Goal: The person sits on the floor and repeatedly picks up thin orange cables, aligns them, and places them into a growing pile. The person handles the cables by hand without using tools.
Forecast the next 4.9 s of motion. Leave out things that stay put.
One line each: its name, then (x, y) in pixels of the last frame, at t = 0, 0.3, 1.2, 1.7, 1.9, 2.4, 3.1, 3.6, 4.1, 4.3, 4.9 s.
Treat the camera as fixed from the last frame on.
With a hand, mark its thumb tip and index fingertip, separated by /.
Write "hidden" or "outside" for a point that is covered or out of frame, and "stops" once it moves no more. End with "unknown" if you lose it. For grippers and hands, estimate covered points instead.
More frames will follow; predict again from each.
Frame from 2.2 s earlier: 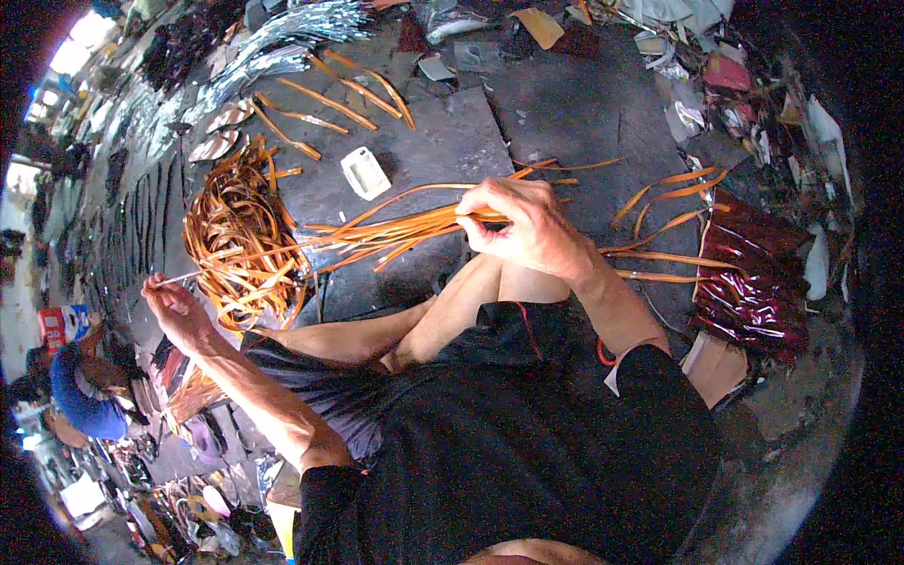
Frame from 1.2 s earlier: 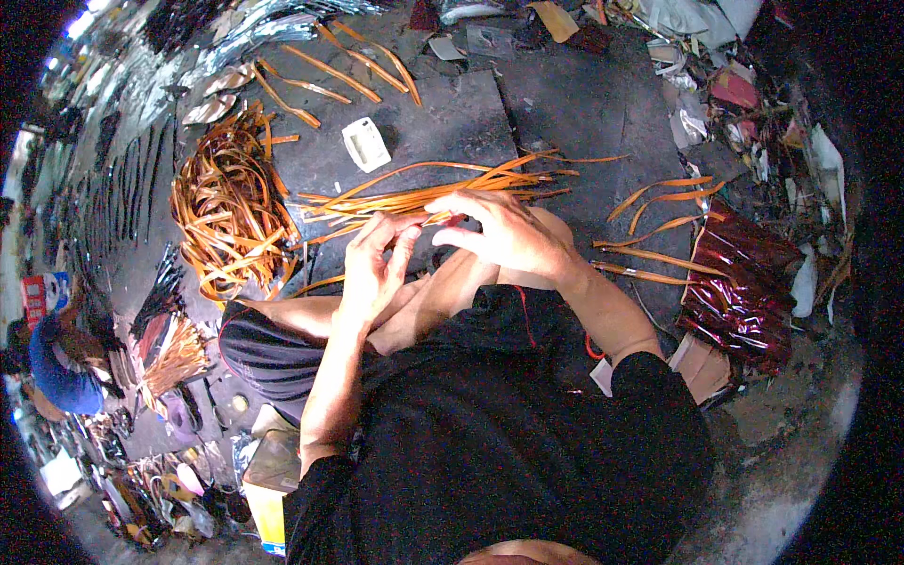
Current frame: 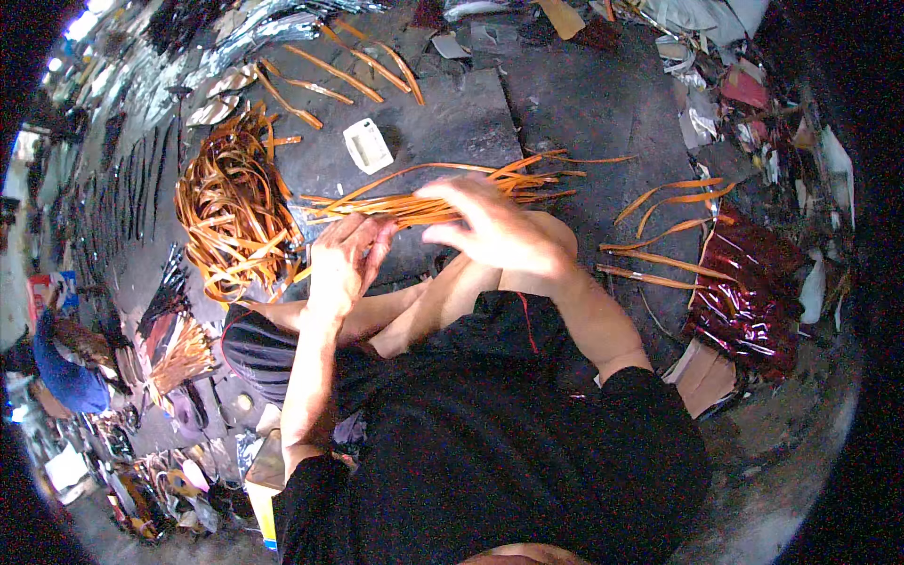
thin orange strip: (353, 230) (399, 215) (426, 214) (430, 222) (428, 215) (423, 212) (421, 215) (417, 220) (430, 178) (425, 175) (443, 190)
left hand: (382, 233)/(383, 227) (314, 238)/(312, 233) (419, 238)/(406, 210) (428, 236)/(425, 224) (429, 230)/(421, 221) (418, 230)/(410, 222) (405, 228)/(398, 216) (362, 240)/(356, 233) (286, 233)/(282, 227) (254, 240)/(249, 234) (323, 245)/(306, 220)
right hand: (442, 227)/(435, 197) (480, 188)/(480, 181) (455, 213)/(459, 204) (453, 226)/(450, 220) (454, 227)/(448, 222) (442, 219)/(443, 213) (444, 221)/(446, 205) (478, 217)/(479, 207) (585, 157)/(587, 149) (598, 148)/(599, 139) (574, 155)/(574, 145)

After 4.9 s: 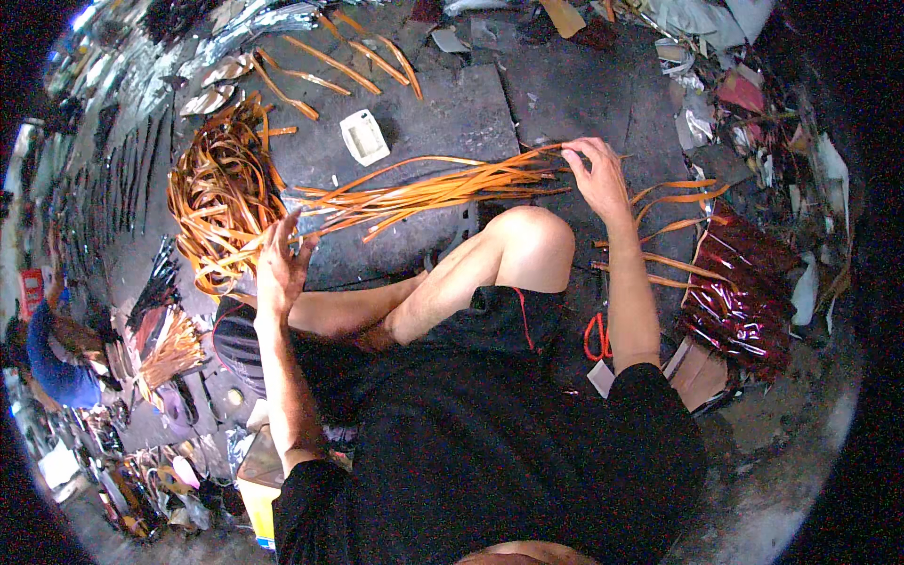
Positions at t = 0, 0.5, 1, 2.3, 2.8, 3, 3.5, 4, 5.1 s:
thin orange strip: (390, 45) (390, 45) (414, 43) (352, 172) (334, 183) (327, 187) (308, 198) (279, 215) (316, 224)
left hand: (316, 238)/(300, 213) (352, 237)/(346, 215) (347, 244)/(341, 225) (323, 179)/(335, 165) (250, 182)/(265, 163) (217, 185)/(232, 165) (172, 197)/(177, 173) (112, 226)/(118, 213) (127, 217)/(137, 212)
right hand: (570, 152)/(570, 142) (440, 109)/(432, 98) (456, 34)/(458, 30) (359, 193)/(364, 169) (344, 202)/(353, 181) (348, 209)/(354, 191) (358, 219)/(359, 202) (395, 237)/(392, 224) (465, 255)/(465, 242)

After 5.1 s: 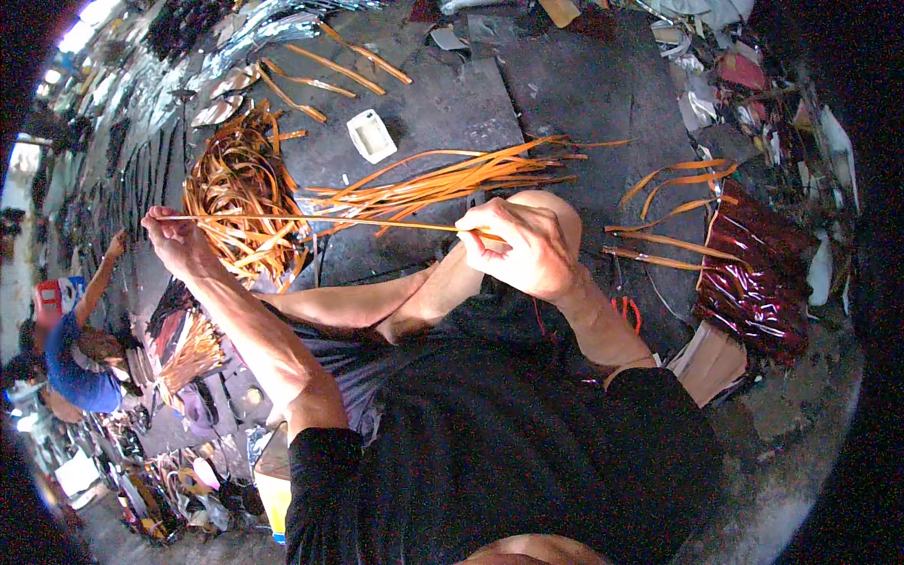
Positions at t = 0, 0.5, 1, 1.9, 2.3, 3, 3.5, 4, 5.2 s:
thin orange strip: (325, 219) (329, 216) (375, 205) (431, 171) hidden hidden hidden hidden hidden
thin orange strip: (364, 52) (364, 52) (364, 52) (364, 52) (347, 45) (488, 2) (376, 160) (335, 157) (280, 211)
left hand: (142, 223)/(152, 218) (163, 220)/(172, 215) (220, 205)/(209, 207) (331, 208)/(321, 197) (347, 218)/(343, 205) (333, 202)/(336, 187) (364, 170)/(367, 169) (333, 174)/(336, 156) (130, 261)/(134, 245)
right hand: (468, 237)/(466, 223) (494, 223)/(493, 216) (516, 182)/(514, 173) (552, 125)/(557, 117) (398, 87)/(397, 82) outside (387, 184)/(381, 143) (358, 182)/(358, 152) (399, 208)/(396, 193)

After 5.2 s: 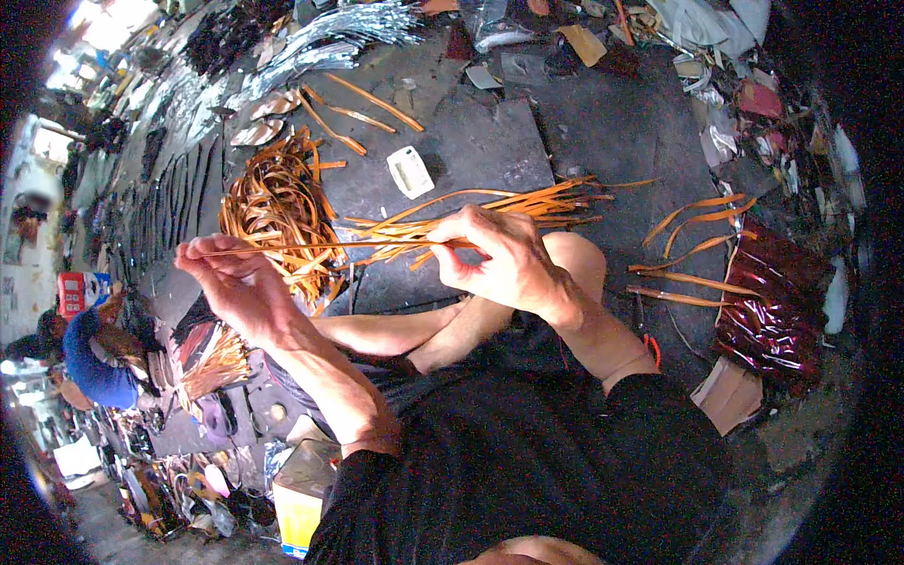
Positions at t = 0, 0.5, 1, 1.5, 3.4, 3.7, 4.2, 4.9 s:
thin orange strip: (339, 244) (351, 258) (348, 267) (418, 250) (397, 253) (397, 252) (379, 252) (356, 262)
left hand: (180, 271)/(185, 256) (156, 287)/(155, 281) (154, 293)/(156, 287) (281, 241)/(282, 238) (378, 252)/(382, 237) (393, 251)/(390, 237) (388, 255)/(378, 235) (402, 256)/(382, 225)
right hand: (443, 248)/(443, 236) (480, 255)/(480, 242) (502, 262)/(505, 250) (509, 253)/(514, 250) (449, 245)/(445, 233) (441, 250)/(440, 231) (422, 253)/(415, 237) (419, 249)/(418, 242)

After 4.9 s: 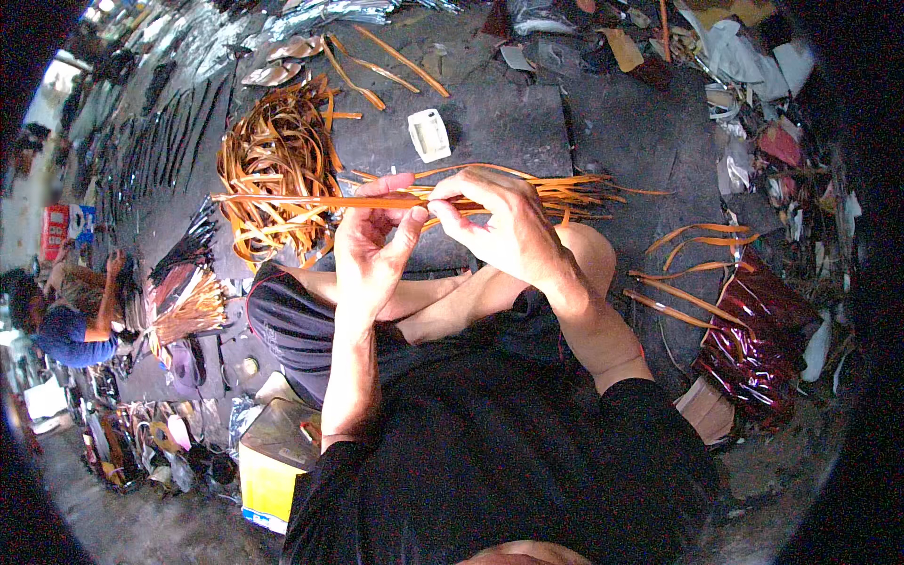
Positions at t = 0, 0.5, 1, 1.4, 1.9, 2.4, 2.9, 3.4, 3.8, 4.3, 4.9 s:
thin orange strip: (395, 203) (406, 210) (466, 172) (521, 189) hidden hidden hidden hidden hidden hidden hidden
thin orange strip: (404, 61) (404, 61) (404, 61) (404, 61) (404, 61) (412, 54) (429, 82) (476, 170) (430, 181) (399, 194) (370, 202)
left hand: (422, 213)/(405, 178) (394, 208)/(395, 201) (361, 184)/(380, 180) (444, 236)/(447, 234) (415, 224)/(421, 215) (384, 233)/(391, 225) (436, 142)/(448, 123) (428, 152)/(435, 142) (393, 175)/(403, 164) (325, 184)/(356, 168) (235, 184)/(254, 167)
right hand: (442, 210)/(443, 202) (438, 217)/(440, 207) (590, 185)/(590, 175) (603, 197)/(598, 199) (476, 116)/(479, 110) (461, 65)/(454, 60) (528, 89)/(511, 72) (455, 184)/(467, 147) (423, 195)/(431, 174) (409, 212)/(419, 194) (420, 223)/(423, 205)

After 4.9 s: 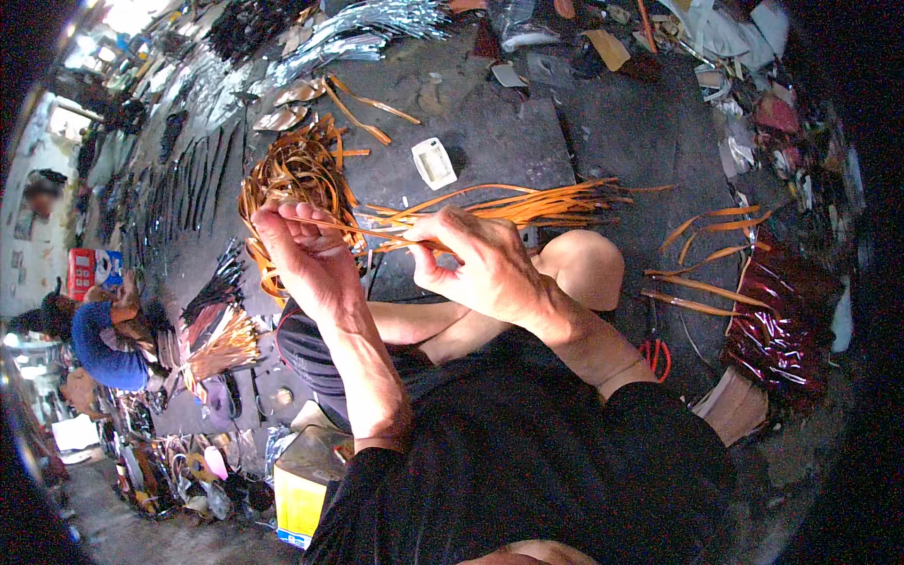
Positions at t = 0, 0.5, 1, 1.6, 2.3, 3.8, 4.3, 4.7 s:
thin orange strip: (374, 233) (357, 242) (352, 253) (351, 273) (369, 260) hidden hidden hidden
thin orange strip: (371, 103) (371, 103) (371, 103) (371, 103) (371, 103) (459, 28) (458, 158) (420, 171)
left hand: (255, 226)/(270, 210) (204, 237)/(215, 227) (185, 244)/(194, 238) (176, 272)/(185, 265) (201, 256)/(211, 250) outside (435, 140)/(438, 136) (378, 162)/(396, 151)
right hand: (421, 247)/(420, 231) (442, 261)/(441, 248) (468, 267)/(468, 254) (488, 279)/(489, 269) (515, 268)/(512, 262) (566, 169)/(571, 150) (455, 170)/(463, 140) (414, 188)/(421, 164)

